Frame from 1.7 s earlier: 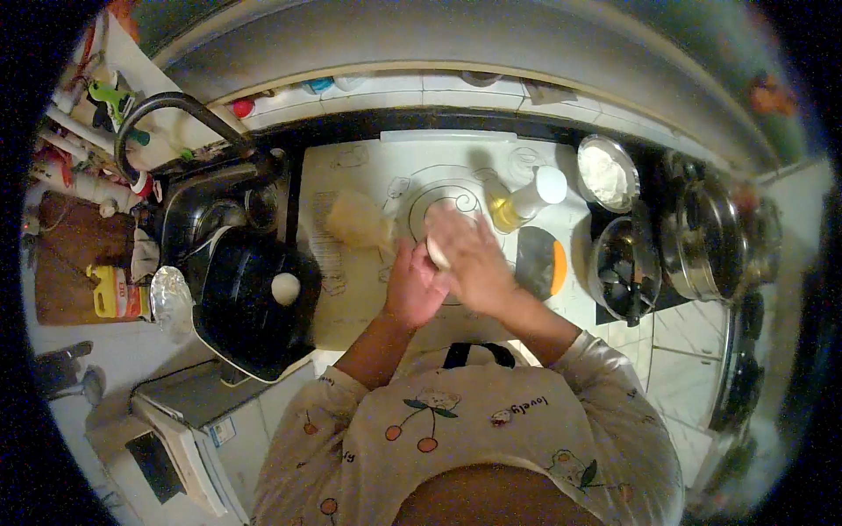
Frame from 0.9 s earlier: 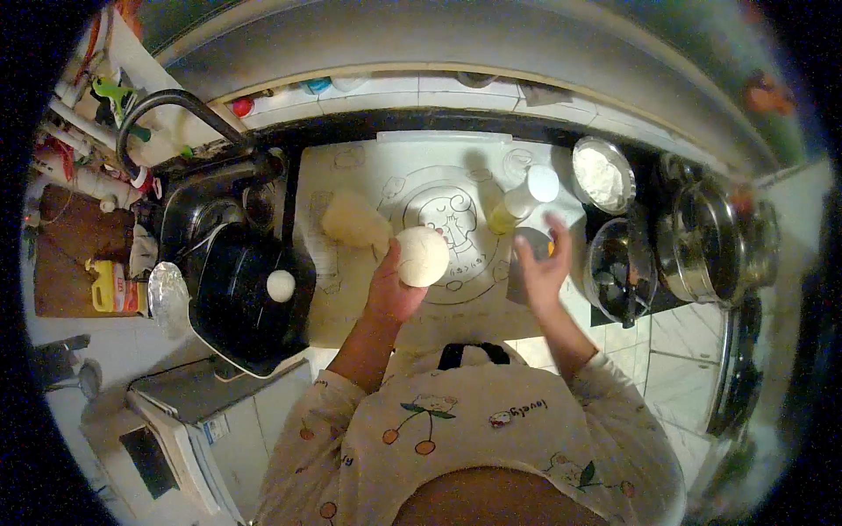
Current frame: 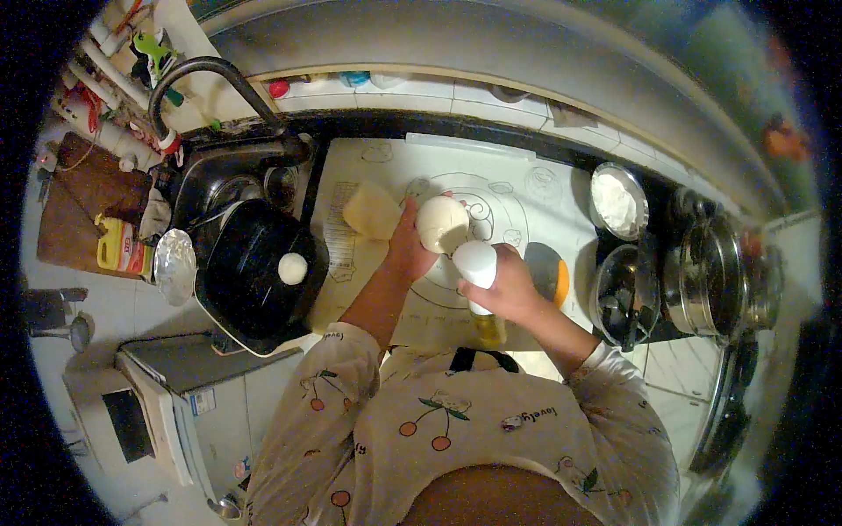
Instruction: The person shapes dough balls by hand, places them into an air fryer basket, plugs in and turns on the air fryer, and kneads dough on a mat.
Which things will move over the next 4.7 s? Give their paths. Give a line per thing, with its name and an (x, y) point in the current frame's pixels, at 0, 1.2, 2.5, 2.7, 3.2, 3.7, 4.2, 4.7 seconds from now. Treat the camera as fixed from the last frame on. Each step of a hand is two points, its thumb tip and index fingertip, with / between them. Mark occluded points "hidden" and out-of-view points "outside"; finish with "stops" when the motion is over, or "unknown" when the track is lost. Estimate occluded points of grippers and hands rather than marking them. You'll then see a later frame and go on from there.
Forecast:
larger round dough piece: (442, 224) (450, 234) (395, 248) (361, 257) (252, 267) stops
smaller round dough piece: (292, 268) (292, 268) (292, 268) (292, 268) (292, 268) (292, 268) (291, 268) (427, 273)
oil spray bottle with white top: (482, 289) (518, 245) stops
left hand: (424, 209)/(457, 198) (407, 204)/(460, 200) (353, 245)/(354, 227) (343, 261)/(348, 247) (243, 261)/(242, 257) (271, 267)/(261, 246) (293, 273)/(279, 249) (421, 274)/(426, 264)
right hand: (463, 289)/(470, 267) (527, 268)/(572, 239) (418, 225)/(397, 218) (373, 235)/(370, 220) (348, 250)/(343, 241) (398, 268)/(394, 260) (458, 298)/(456, 288) (511, 249)/(542, 224)

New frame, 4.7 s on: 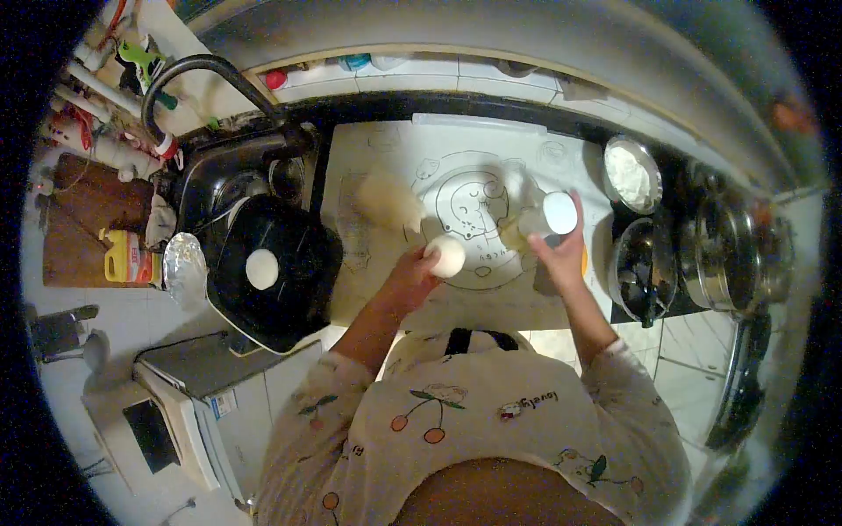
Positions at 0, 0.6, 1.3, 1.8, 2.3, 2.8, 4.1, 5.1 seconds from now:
smaller round dough piece: (445, 256) (461, 199) (469, 206) (470, 217) (440, 237) (443, 233) (477, 222) (483, 220)
oil spray bottle with white top: (543, 222) (513, 256) (499, 263) (546, 223) (541, 248) (540, 258) (591, 159) (585, 146)
left hand: (439, 258)/(443, 246) (472, 222)/(454, 178) (476, 229)/(466, 184) (477, 236)/(465, 209) (446, 232)/(440, 223) (449, 222)/(442, 217) (499, 271)/(490, 224) (488, 239)/(479, 194)
right hand: (531, 228)/(561, 201) (494, 260)/(496, 232) (480, 265)/(486, 235) (543, 212)/(554, 190) (525, 244)/(535, 223) (526, 253)/(531, 234) (583, 147)/(595, 138) (563, 202)/(594, 180)

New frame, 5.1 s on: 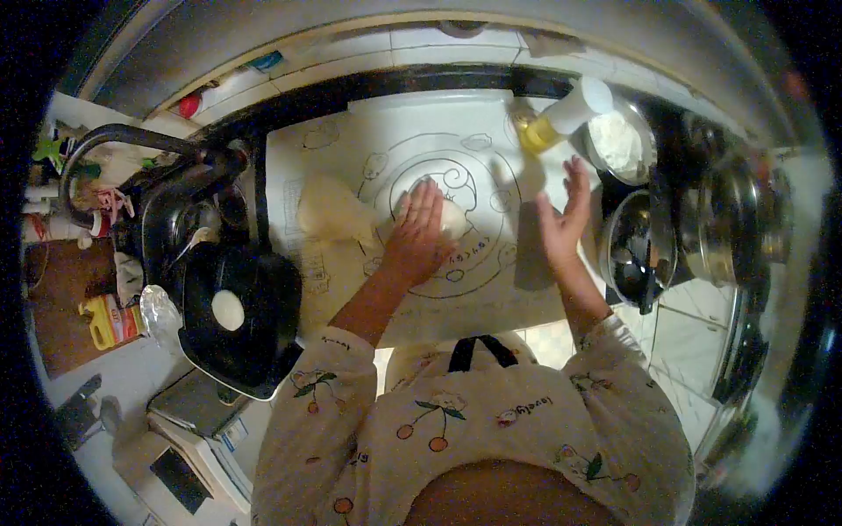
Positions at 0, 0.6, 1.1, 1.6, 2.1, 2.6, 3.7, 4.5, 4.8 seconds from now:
left hand: (455, 241)/(436, 191) (464, 278)/(462, 227) (437, 230)/(442, 205) (468, 260)/(464, 209) (465, 286)/(469, 230) (472, 268)/(457, 203) (446, 251)/(437, 206) (454, 297)/(434, 240) (421, 284)/(395, 244)
right hand: (541, 192)/(578, 161) (505, 261)/(531, 220) (497, 266)/(519, 228) (499, 269)/(513, 233) (497, 261)/(515, 225) (490, 270)/(509, 232) (429, 258)/(449, 206) (442, 283)/(441, 234) (442, 227)/(450, 192)

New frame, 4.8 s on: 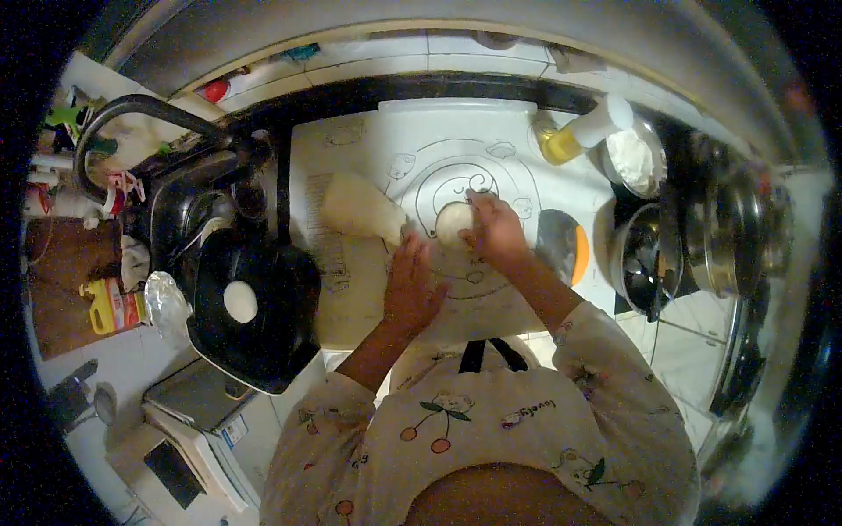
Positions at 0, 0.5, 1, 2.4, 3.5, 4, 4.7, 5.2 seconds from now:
larger round dough piece: (241, 301) (241, 301) (241, 301) (231, 310) (461, 229) stops
smaller round dough piece: (458, 225) (439, 270) (360, 293) (283, 293) stops
left hand: (446, 283)/(424, 242) (423, 264)/(436, 249) (335, 311)/(323, 282) (235, 322)/(219, 302) (476, 271)/(479, 227) (467, 259)/(454, 211) (465, 314)/(449, 251) (466, 264)/(451, 218)
right hand: (467, 229)/(477, 196) (461, 296)/(444, 276) (366, 292)/(368, 280) (276, 324)/(260, 292) (437, 264)/(448, 217) (453, 252)/(461, 211) (463, 308)/(467, 261) (467, 263)/(474, 227)

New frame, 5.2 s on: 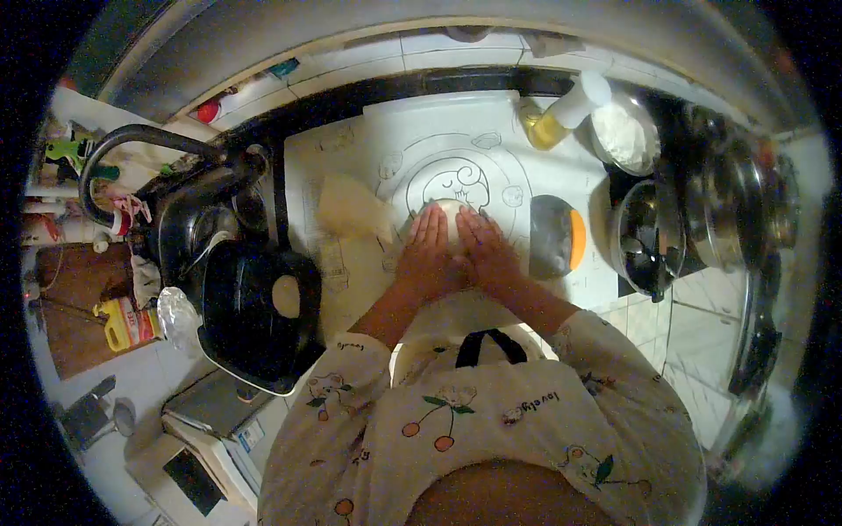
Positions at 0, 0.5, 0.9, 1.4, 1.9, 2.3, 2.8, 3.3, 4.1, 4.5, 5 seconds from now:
larger round dough piece: (450, 226) (446, 226) (441, 228) (443, 228) (439, 234) (394, 285) (317, 308) (242, 319) (285, 471) stops
smaller round dough piece: (286, 296) (286, 296) (286, 296) (286, 296) (286, 296) (286, 296) (286, 296) (286, 296) (286, 296) (286, 296) (320, 376)
black air fryer basket: (258, 313) (258, 313) (258, 313) (258, 313) (258, 313) (258, 313) (258, 313) (258, 313) (257, 316) (260, 352) (277, 462)
right hand: (459, 254)/(463, 218) (464, 270)/(458, 232) (443, 251)/(440, 210) (456, 240)/(462, 200) (445, 239)/(448, 217) (401, 275)/(397, 271) (323, 304)/(322, 293) (238, 319)/(234, 295) (239, 304)/(226, 283) (268, 326)/(253, 304) (296, 426)/(274, 417)

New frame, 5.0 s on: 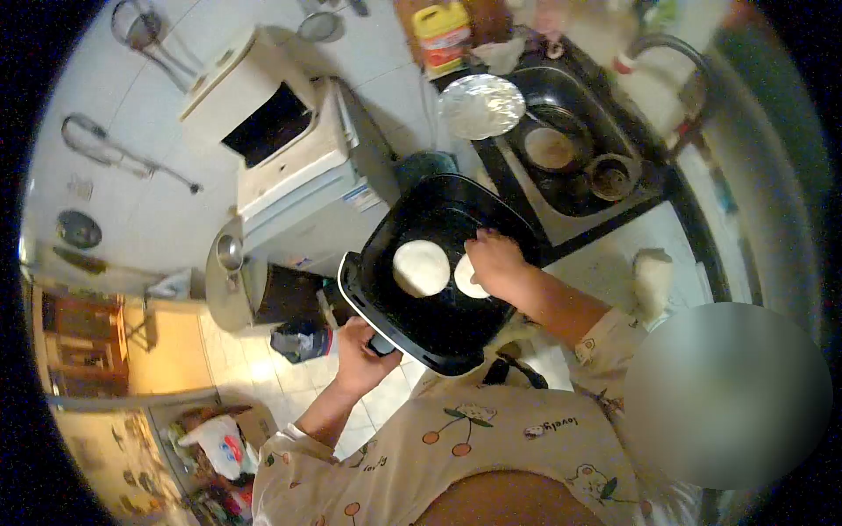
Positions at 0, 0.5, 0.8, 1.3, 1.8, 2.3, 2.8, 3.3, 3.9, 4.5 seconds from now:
smaller round dough piece: (472, 275) (412, 251) (319, 190) (319, 190) (319, 190) hidden hidden hidden hidden hidden
black air fryer basket: (441, 271) (323, 250) (269, 241) (230, 204) (240, 159) (251, 129) (256, 123) (272, 115) stops
black power cord: hidden hidden hidden (343, 90) (343, 90) (343, 90) (343, 90) (359, 106) (324, 68) (334, 26)
left hand: (397, 349)/(396, 334) (309, 326)/(305, 314) (264, 315)/(259, 301) (240, 262)/(236, 259) (244, 206)/(241, 207) (249, 140)/(248, 148) (254, 126)/(251, 135) (228, 152)/(224, 162) (321, 122)/(317, 117) (381, 50)/(384, 57)
right hand: (476, 281)/(474, 252) (362, 229)/(351, 215) (268, 187)/(257, 167) (304, 133)/(299, 112) (332, 90)/(326, 71) (351, 83)/(344, 66) (364, 92)/(364, 84) (372, 118)/(371, 121) (358, 85)/(358, 86) (320, 46)/(313, 50)

